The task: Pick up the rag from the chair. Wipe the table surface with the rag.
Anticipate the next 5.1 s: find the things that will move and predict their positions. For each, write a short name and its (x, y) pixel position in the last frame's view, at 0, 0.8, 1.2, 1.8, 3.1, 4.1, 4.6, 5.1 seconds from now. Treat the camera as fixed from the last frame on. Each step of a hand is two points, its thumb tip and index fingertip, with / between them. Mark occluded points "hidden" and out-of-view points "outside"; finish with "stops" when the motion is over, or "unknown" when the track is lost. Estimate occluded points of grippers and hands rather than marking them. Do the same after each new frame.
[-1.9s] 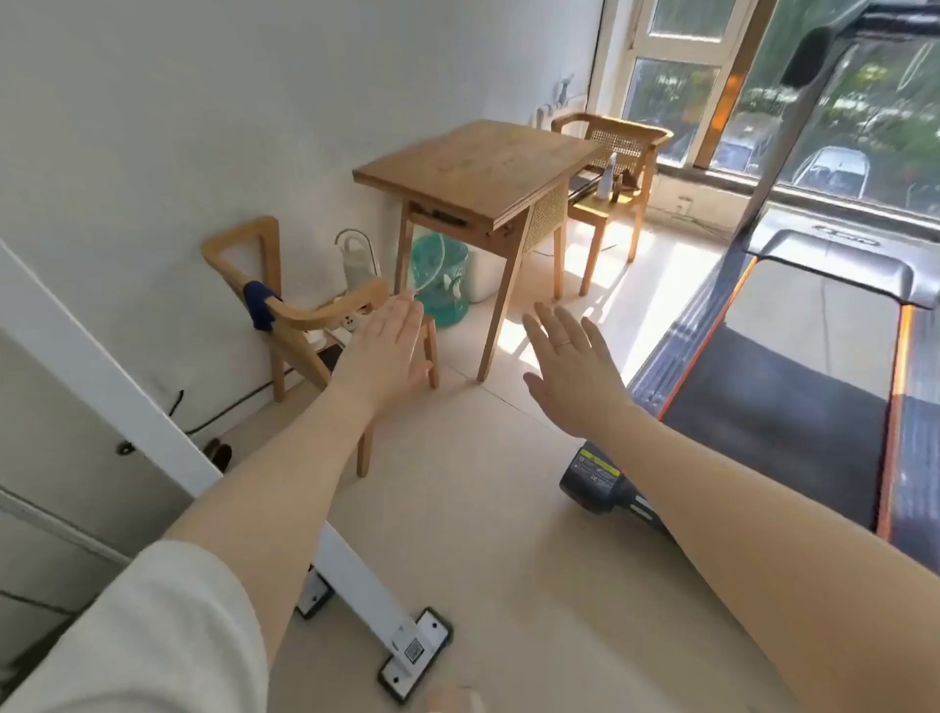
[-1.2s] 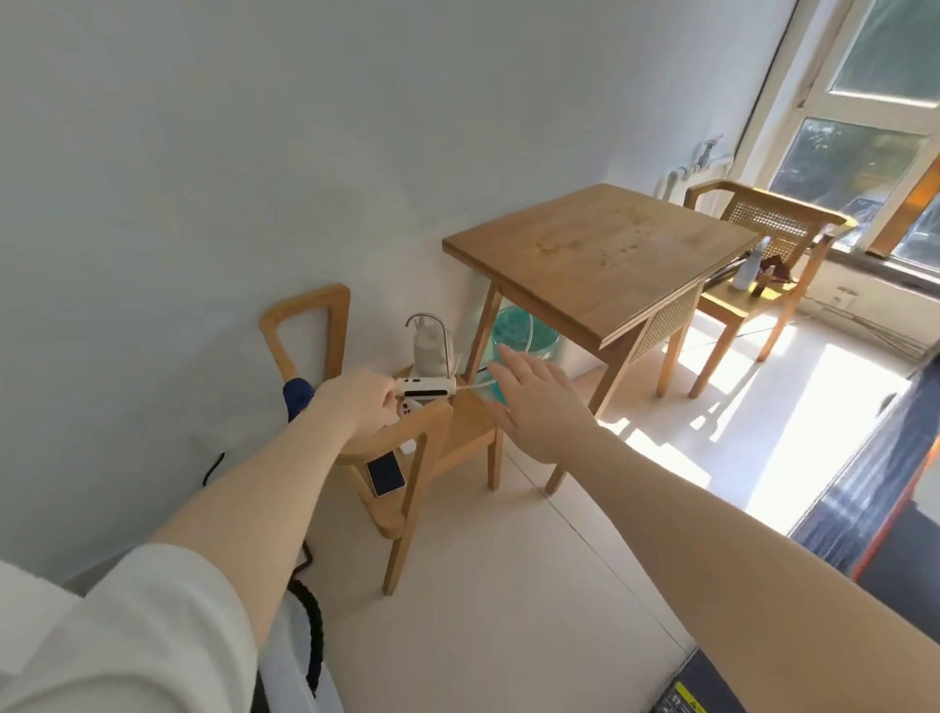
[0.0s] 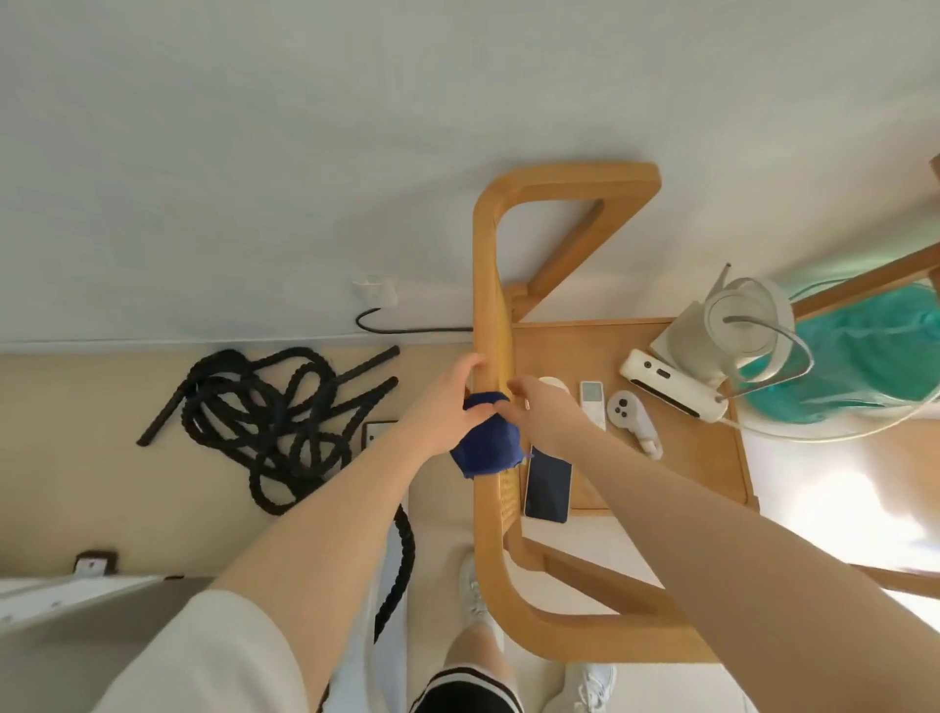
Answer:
blue rag: (488, 438) outside outside outside outside outside outside outside
left hand: (493, 400)/(486, 355) outside outside outside outside outside outside outside
right hand: (499, 397)/(508, 378) outside outside outside outside outside outside outside

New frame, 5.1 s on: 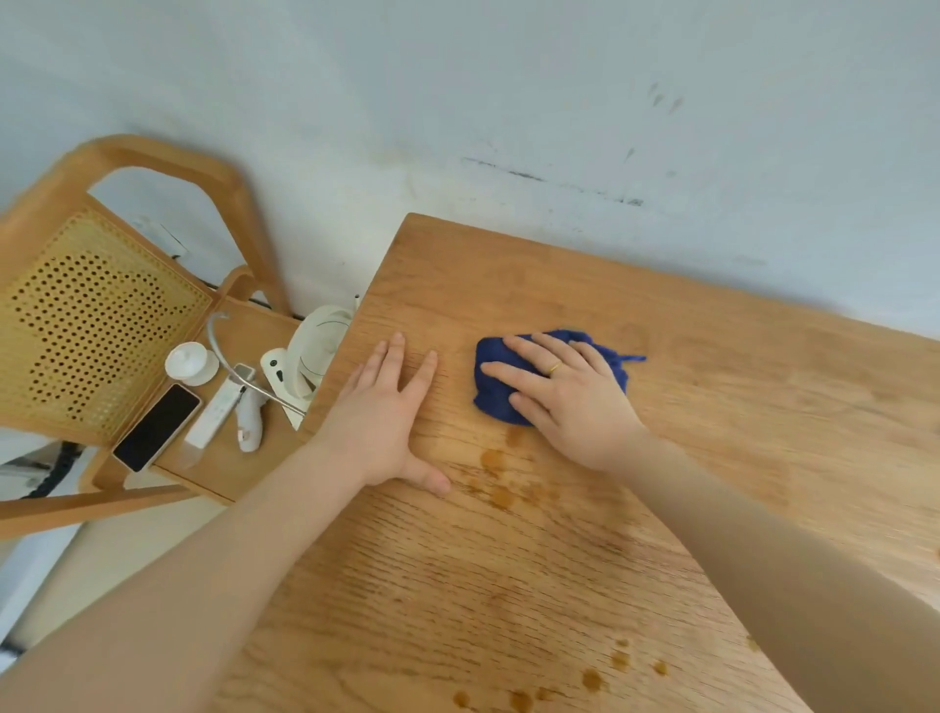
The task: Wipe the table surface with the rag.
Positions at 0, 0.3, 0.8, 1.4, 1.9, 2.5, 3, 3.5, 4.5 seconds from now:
blue rag: (546, 376) (591, 275) (552, 337) (518, 341) (574, 394) (636, 403) (682, 341) (694, 313) (702, 398)
left hand: (457, 490)/(435, 341) (455, 487)/(433, 339) (460, 485)/(436, 337) (460, 482)/(434, 337) (460, 481)/(434, 334) (619, 478)/(538, 347) (626, 483)/(541, 350) stops
right hand: (514, 392)/(488, 370) (556, 264)/(548, 237) (515, 339)/(500, 311) (479, 345)/(470, 317) (529, 404)/(516, 377) (600, 415)/(574, 388) (643, 350)/(624, 323) (662, 305)/(643, 281) (674, 404)/(640, 377)

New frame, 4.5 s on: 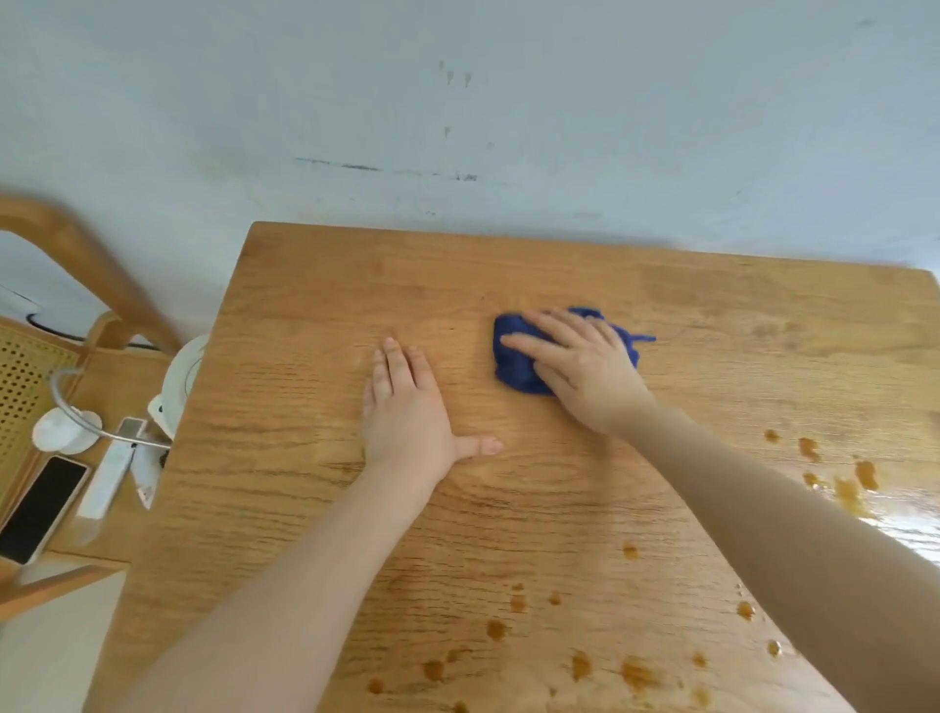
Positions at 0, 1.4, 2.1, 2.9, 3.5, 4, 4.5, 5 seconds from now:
blue rag: (561, 350) (632, 268) (649, 270) (685, 346) (699, 325) (729, 288) (764, 280) (798, 364)
left hand: (507, 440)/(408, 334) (589, 454)/(508, 345) (590, 452)/(508, 346) (595, 450)/(509, 344) (588, 448)/(515, 360) (687, 429)/(634, 353) (753, 451)/(661, 346) (753, 447)/(663, 345)
right hand: (537, 361)/(508, 343) (612, 268)/(582, 250) (630, 267)/(606, 242) (664, 348)/(626, 327) (679, 337)/(645, 317) (709, 291)/(681, 266) (749, 279)/(714, 260) (788, 376)/(739, 362)

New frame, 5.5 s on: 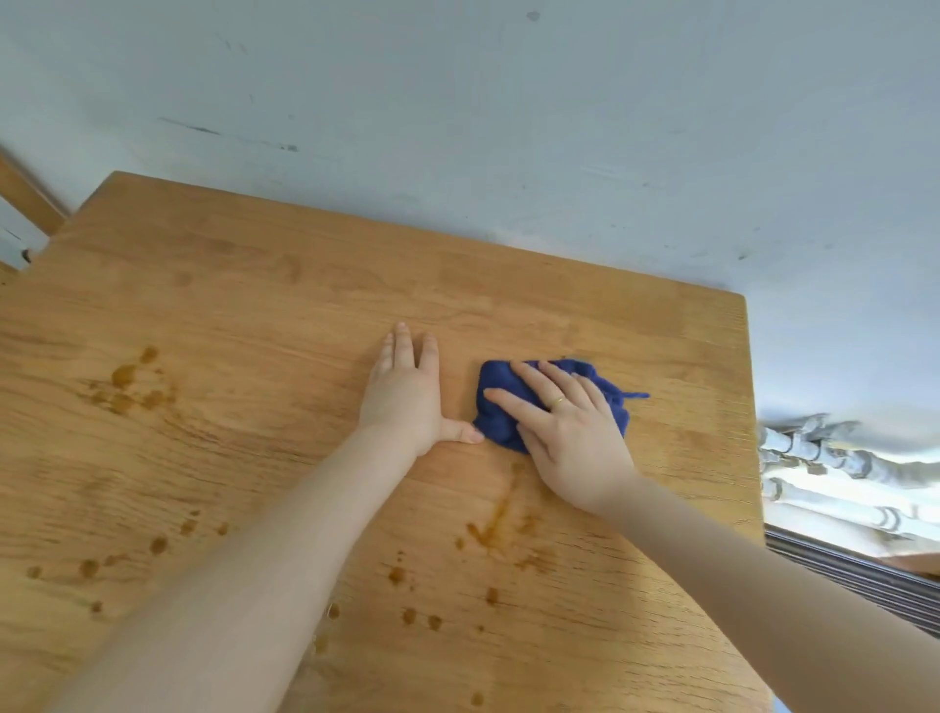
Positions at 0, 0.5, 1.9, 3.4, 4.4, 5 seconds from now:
blue rag: (548, 404) (562, 398) (601, 395) (706, 303) (723, 469) (720, 569)
left hand: (487, 428)/(425, 322) (486, 429)/(426, 323) (491, 430)/(471, 319) (675, 477)/(600, 372) (668, 482)/(594, 369) (602, 607)/(528, 465)
right hand: (523, 416)/(495, 391) (538, 403)/(514, 380) (572, 407)/(545, 384) (692, 302)/(671, 277) (721, 483)/(683, 455) (704, 605)/(663, 548)

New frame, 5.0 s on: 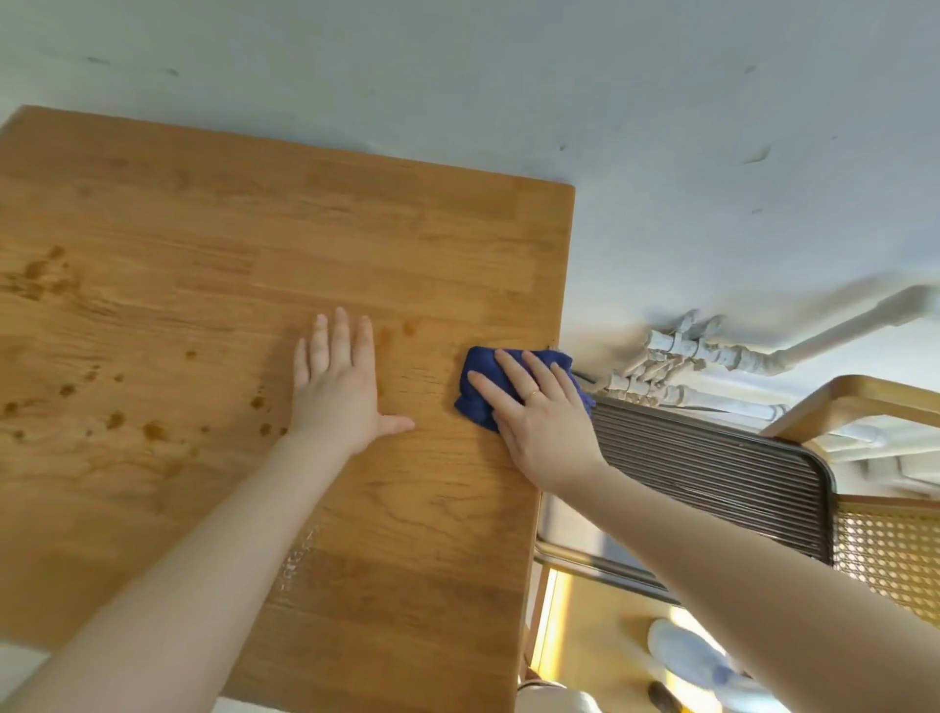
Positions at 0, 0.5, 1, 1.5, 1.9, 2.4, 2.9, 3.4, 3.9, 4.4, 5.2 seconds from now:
blue rag: (517, 388) (491, 387) (485, 378) (468, 341) (459, 317) (419, 329) (388, 354) (343, 353) (404, 309) (443, 315) (342, 401)
left hand: (422, 419)/(359, 312) (412, 423)/(320, 336) (414, 422)/(320, 336) (369, 424)/(323, 345) (286, 364)/(270, 294) (280, 403)/(277, 309) (282, 402)/(277, 308) (283, 402)/(277, 307) (284, 404)/(279, 307) (281, 402)/(278, 310) (267, 446)/(221, 339)
right hand: (499, 411)/(480, 379) (461, 415)/(441, 376) (461, 396)/(445, 366) (444, 342)/(433, 308) (433, 315)/(424, 287) (391, 333)/(385, 309) (362, 361)/(357, 336) (315, 364)/(309, 343) (379, 313)/(375, 288) (415, 313)/(412, 285) (319, 424)/(299, 393)

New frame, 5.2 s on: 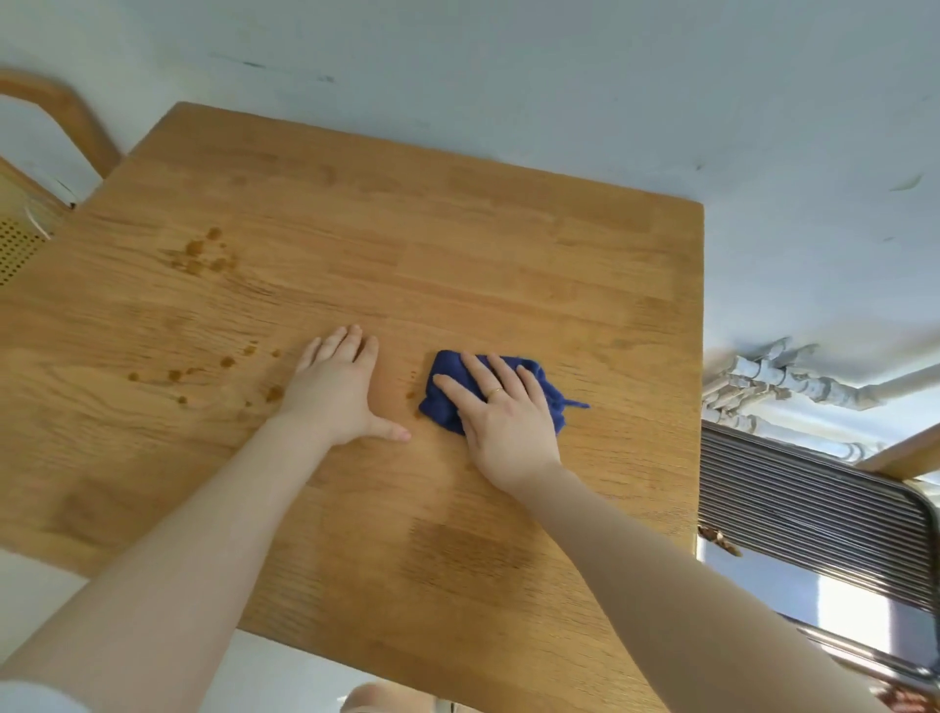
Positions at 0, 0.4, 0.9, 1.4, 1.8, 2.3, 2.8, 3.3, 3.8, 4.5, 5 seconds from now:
blue rag: (489, 393) (503, 305) (437, 290) (419, 285) (360, 339) (346, 336) (354, 311) (338, 281) (318, 268) (250, 281) (252, 242)
left hand: (417, 431)/(373, 323) (383, 452)/(372, 327) (316, 400)/(316, 283) (299, 369)/(319, 290) (264, 406)/(313, 288) (262, 405)/(296, 279) (263, 403)/(257, 272) (264, 400)/(208, 290) (147, 347)/(143, 265) (146, 334)/(123, 231) (149, 335)/(124, 232)
right hand: (467, 412)/(445, 382) (474, 303)/(464, 281) (413, 284)/(406, 259) (392, 281)/(389, 265) (332, 343)/(326, 327) (317, 346)/(312, 330) (333, 323)/(314, 295) (315, 280)/(309, 251) (290, 262)/(292, 237) (225, 287)/(225, 257) (225, 245)/(227, 217)

